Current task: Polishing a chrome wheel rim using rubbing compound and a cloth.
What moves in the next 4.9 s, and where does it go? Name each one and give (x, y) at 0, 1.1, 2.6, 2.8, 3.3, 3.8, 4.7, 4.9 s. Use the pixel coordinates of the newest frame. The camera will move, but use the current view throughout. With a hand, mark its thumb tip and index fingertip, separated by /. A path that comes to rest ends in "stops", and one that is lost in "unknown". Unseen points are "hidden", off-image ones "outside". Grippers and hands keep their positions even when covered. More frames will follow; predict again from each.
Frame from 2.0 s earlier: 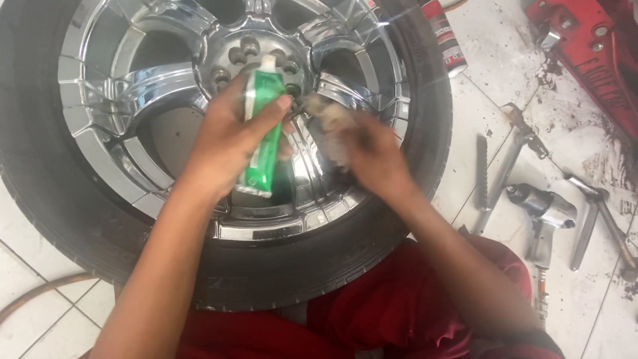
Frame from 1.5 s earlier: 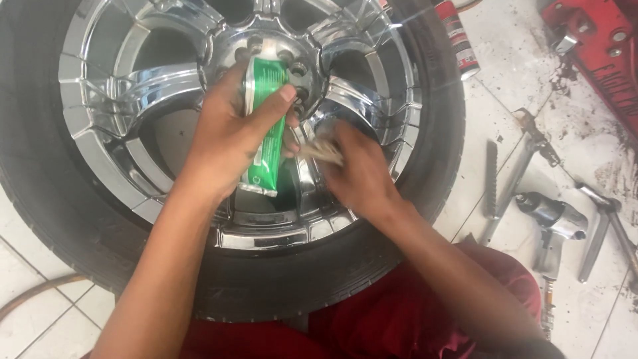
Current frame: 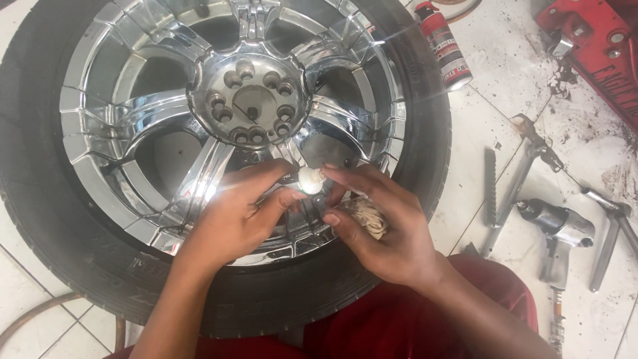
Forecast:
green and white compound tube: (302, 186) (301, 183) (232, 147) (233, 149) (230, 147) (228, 146) (262, 145) (240, 146)
beige polishing cloth: (365, 215) (359, 223) (367, 216) (371, 220) (344, 212) (317, 205) (281, 217) (277, 206)
left hand: (296, 194)/(296, 172) (293, 191)/(295, 175) (241, 151)/(245, 143) (243, 151)/(244, 142) (237, 150)/(242, 137) (236, 148)/(239, 135) (268, 152)/(257, 132) (246, 148)/(242, 126)
right hand: (328, 220)/(326, 170) (342, 216)/(333, 170) (313, 252)/(290, 206) (312, 253)/(301, 205) (340, 248)/(324, 190) (314, 217)/(310, 198) (281, 226)/(278, 215) (277, 193)/(275, 178)

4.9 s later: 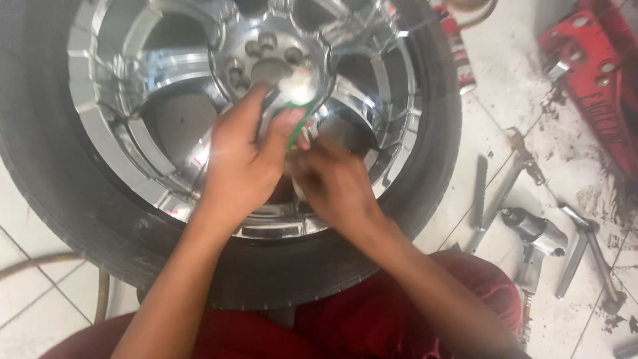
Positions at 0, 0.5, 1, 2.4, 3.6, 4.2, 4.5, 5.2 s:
green and white compound tube: (291, 108) (257, 93) (259, 88) (259, 84) (249, 83) (237, 80) (235, 78) (252, 78)
beige polishing cloth: (302, 177) (315, 193) (337, 166) (335, 193) (332, 192) (304, 195) (296, 172) (283, 144)
left hand: (300, 110)/(294, 89) (266, 94)/(259, 72) (268, 88)/(255, 56) (272, 92)/(260, 68) (258, 89)/(244, 49) (246, 83)/(249, 66) (249, 84)/(252, 70) (258, 87)/(250, 68)
right hand: (304, 165)/(305, 149) (315, 200)/(321, 193) (341, 151)/(349, 142) (332, 204)/(346, 191) (318, 195)/(329, 184) (284, 196)/(305, 174) (297, 146)/(316, 140) (288, 136)/(294, 121)

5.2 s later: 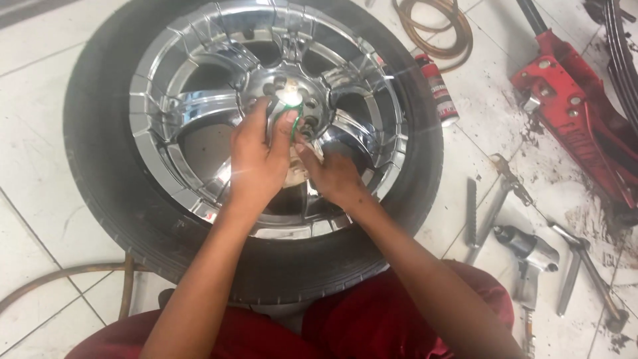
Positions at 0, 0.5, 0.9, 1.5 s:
beige polishing cloth: (296, 168) (295, 164) (301, 153) (320, 165)
right hand: (301, 160)/(304, 151) (299, 145)/(317, 103) (304, 125)/(319, 77) (328, 151)/(314, 120)

